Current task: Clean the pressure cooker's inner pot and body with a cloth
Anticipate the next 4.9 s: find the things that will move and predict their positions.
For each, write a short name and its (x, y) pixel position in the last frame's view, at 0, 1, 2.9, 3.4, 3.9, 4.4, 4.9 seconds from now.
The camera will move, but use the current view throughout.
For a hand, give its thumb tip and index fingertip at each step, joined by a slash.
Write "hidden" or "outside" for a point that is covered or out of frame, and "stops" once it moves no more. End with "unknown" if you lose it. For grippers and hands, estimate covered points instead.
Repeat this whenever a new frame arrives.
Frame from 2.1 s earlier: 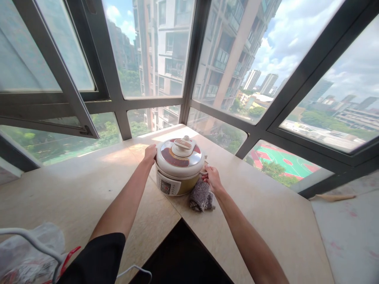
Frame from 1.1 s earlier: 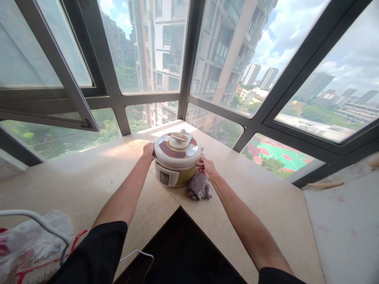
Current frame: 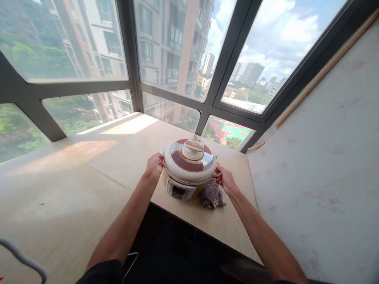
white and gold pressure cooker body: (187, 178) (192, 175) (191, 173) (193, 174) (195, 174) (192, 173) (192, 174)
white and maroon cooker lid: (189, 159) (195, 157) stops
left hand: (164, 155)/(157, 155) (169, 150)/(167, 150) (175, 159)/(173, 154) (181, 162)/(177, 154) (181, 162)/(177, 154) (181, 163)/(178, 154) (180, 164)/(177, 155)

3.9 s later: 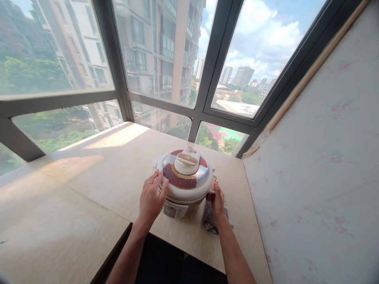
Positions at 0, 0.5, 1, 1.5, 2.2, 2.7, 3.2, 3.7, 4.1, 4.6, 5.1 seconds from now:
white and maroon cooker lid: (186, 171) (184, 171) (184, 171) (183, 172) (182, 172) (182, 173) (181, 173) (181, 173) (181, 173) (182, 172) (195, 154)
left hand: (166, 180)/(163, 170) (166, 182)/(164, 171) (164, 184)/(163, 172) (166, 185)/(163, 171) (156, 159)/(157, 158) (159, 158)/(161, 156) stops
right hand: (215, 183)/(211, 193) (215, 183)/(210, 193) (220, 178)/(225, 175) (173, 156)/(184, 153) (173, 160)/(181, 157) (174, 159)/(181, 157) (175, 156)/(182, 154) (176, 154)/(183, 153) (178, 153)/(185, 153) (174, 155)/(186, 151) (190, 137)/(199, 143)

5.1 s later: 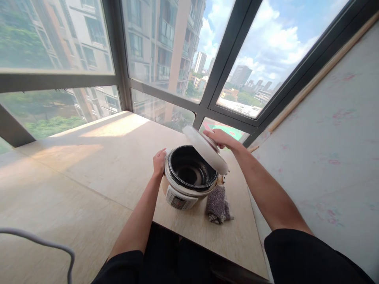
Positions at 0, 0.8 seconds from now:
white and maroon cooker lid: (205, 149) (233, 161)
right hand: (202, 133)/(208, 139) (232, 148)/(237, 150)

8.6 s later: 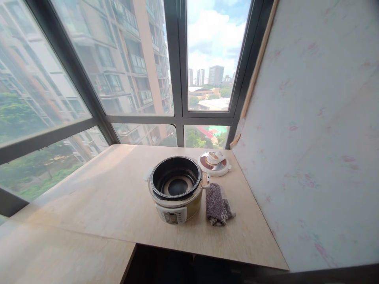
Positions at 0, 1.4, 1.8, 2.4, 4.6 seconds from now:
gray-purple cloth: (218, 204) (218, 204) (218, 204) (221, 197) (251, 220)

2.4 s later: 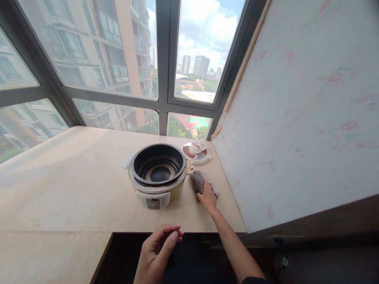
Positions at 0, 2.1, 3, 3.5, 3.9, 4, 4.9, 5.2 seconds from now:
black inner pot: (159, 166) (159, 166) (148, 165) (158, 146) (215, 162) (217, 172) (199, 192) (199, 191)
gray-purple cloth: (200, 183) (226, 199) stops
left hand: (177, 231)/(180, 230) (116, 167)/(110, 164) (118, 170)/(111, 165) (130, 160)/(111, 147) (199, 180)/(183, 161) (203, 187)/(189, 170) (186, 201)/(178, 194) (184, 200)/(178, 193)

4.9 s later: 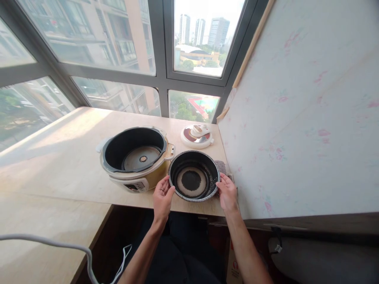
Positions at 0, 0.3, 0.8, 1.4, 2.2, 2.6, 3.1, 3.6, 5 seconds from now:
gray-purple cloth: (223, 169) (223, 169) (223, 169) (223, 169) (224, 177) (213, 179) (181, 184) (175, 201) (164, 207)
left hand: (175, 185)/(169, 177) (173, 183)/(169, 176) (164, 178)/(165, 175) (151, 171)/(159, 174) (173, 170)/(171, 167) (176, 177)/(173, 161) (175, 168)/(177, 162) (172, 166)/(176, 161) (171, 169)/(177, 162)
right hand: (216, 181)/(219, 173) (215, 180)/(218, 173) (222, 177)/(222, 173) (226, 176)/(228, 172) (221, 178)/(225, 171) (229, 168)/(234, 161) (187, 169)/(191, 162) (188, 190)/(179, 181) (184, 186)/(175, 186)

